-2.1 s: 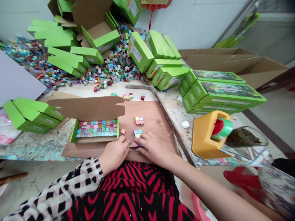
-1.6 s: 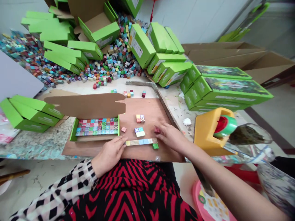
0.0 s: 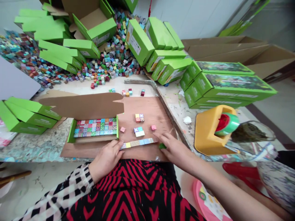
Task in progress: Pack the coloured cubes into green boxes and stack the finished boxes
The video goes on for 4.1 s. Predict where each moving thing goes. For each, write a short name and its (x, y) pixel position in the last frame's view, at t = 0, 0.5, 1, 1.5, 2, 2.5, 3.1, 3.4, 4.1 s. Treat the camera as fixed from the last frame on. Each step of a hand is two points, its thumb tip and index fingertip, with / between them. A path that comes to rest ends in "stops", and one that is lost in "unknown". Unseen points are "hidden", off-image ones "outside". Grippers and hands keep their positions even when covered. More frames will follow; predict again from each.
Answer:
row of coloured cubes: (139, 143) (136, 145) (112, 137) (90, 135) (91, 138) (95, 138) (99, 138) (95, 138) hidden
left hand: (122, 150)/(125, 142) (123, 149)/(125, 145) (94, 140)/(100, 136) (75, 137)/(82, 136) (76, 138)/(79, 140) (82, 138)/(84, 140) (99, 143)/(102, 140) (101, 141)/(106, 141) (106, 141)/(108, 141)
right hand: (163, 146)/(151, 133) (150, 144)/(149, 143) (131, 138)/(127, 138) (105, 134)/(107, 135) (106, 135)/(107, 137) (108, 132)/(109, 136) (116, 134)/(115, 139) (150, 125)/(150, 128) (116, 133)/(116, 136)

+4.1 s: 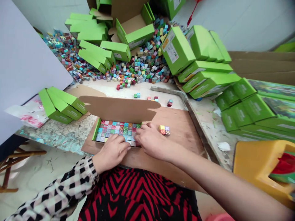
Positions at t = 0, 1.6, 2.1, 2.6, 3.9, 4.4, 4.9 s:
left hand: (129, 147)/(130, 148) (132, 147)/(129, 147) (131, 147)/(130, 146) (130, 148)/(130, 145) (138, 142)/(132, 142) (140, 145)/(132, 143) (139, 145)/(133, 139)

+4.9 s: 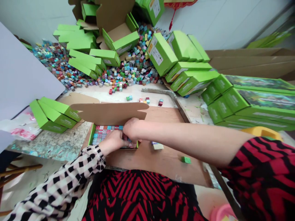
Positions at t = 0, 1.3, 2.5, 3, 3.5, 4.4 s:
green cube: (186, 160) (186, 160) (186, 160) (186, 160) (184, 160) (158, 166)
left hand: (134, 147)/(128, 141) (133, 147)/(133, 147) (129, 144)/(134, 137) (130, 141)/(134, 136) (149, 140)/(146, 146) (150, 167)/(156, 157)
right hand: (133, 145)/(128, 142) (138, 146)/(134, 141) (158, 148)/(154, 142) (155, 150)/(152, 139) (192, 159)/(187, 156) (160, 168)/(155, 165)

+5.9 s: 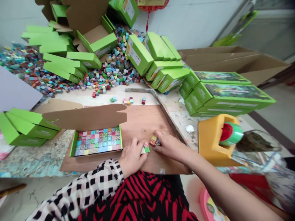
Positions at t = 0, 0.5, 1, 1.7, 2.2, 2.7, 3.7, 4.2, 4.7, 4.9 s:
green cube: (147, 150) (149, 148) (147, 133) (136, 115) (136, 107) stops
blue and white four-cube block: (143, 149) (144, 147) (141, 132) (131, 115) (132, 106) stops
yellow and orange four-cube block: (155, 141) (155, 145) (149, 132) (140, 113) (141, 107) stops
green and blue cube pair: (113, 99) (113, 99) (113, 99) (113, 99) (113, 99) (115, 98) (125, 106) (133, 108) stops
left hand: (146, 152)/(146, 144) (143, 153)/(145, 138) (140, 150)/(145, 134) (93, 97)/(95, 100) (92, 101)/(94, 104) (116, 97)/(117, 95) (124, 109)/(124, 105) (128, 112)/(134, 110) (129, 113)/(135, 113) (130, 115)/(135, 111)
right hand: (156, 147)/(152, 136) (154, 152)/(147, 141) (145, 137)/(143, 133) (140, 124)/(137, 115) (142, 101)/(140, 99) (145, 98)/(139, 96) (128, 107)/(124, 106) (135, 110)/(132, 110) (140, 102)/(138, 101) (144, 101)/(142, 99)

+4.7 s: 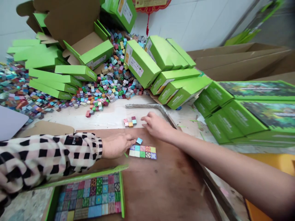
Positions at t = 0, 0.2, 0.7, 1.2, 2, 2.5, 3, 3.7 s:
green and blue cube pair: (137, 141) (136, 142) (137, 142) (135, 143) (127, 142) stops
blue and maroon cube pair: (149, 121) (149, 122) (146, 135) (143, 143) (138, 144) stops
teal and dark red cube pair: (134, 120) (134, 120) (134, 120) (134, 120) (135, 125) (146, 143) (147, 146) (147, 146)
left hand: (130, 146)/(138, 144) (131, 149)/(138, 142) (132, 158)/(141, 140) (131, 157)/(140, 139) (124, 128)/(131, 120) (125, 125)/(125, 123) (128, 133)/(125, 131) (121, 138)/(118, 137)
right hand: (144, 127)/(141, 123) (149, 123)/(146, 119) (148, 141)/(144, 133) (145, 146)/(137, 141) (139, 127)/(139, 127) (148, 145)/(147, 145) (135, 128)/(130, 124) (149, 136)/(147, 138)

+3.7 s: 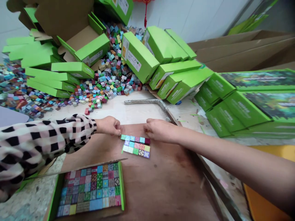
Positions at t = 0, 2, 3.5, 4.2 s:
green and blue cube pair: (125, 138) hidden (131, 137) (132, 137)
teal and dark red cube pair: (145, 141) (145, 141) (148, 144) (160, 149)
yellow patterned cube: hidden (159, 140) (155, 147) hidden
right hand: (148, 132)/(147, 134) (158, 140)/(154, 136) (157, 151)/(153, 147) (164, 150)/(159, 149)

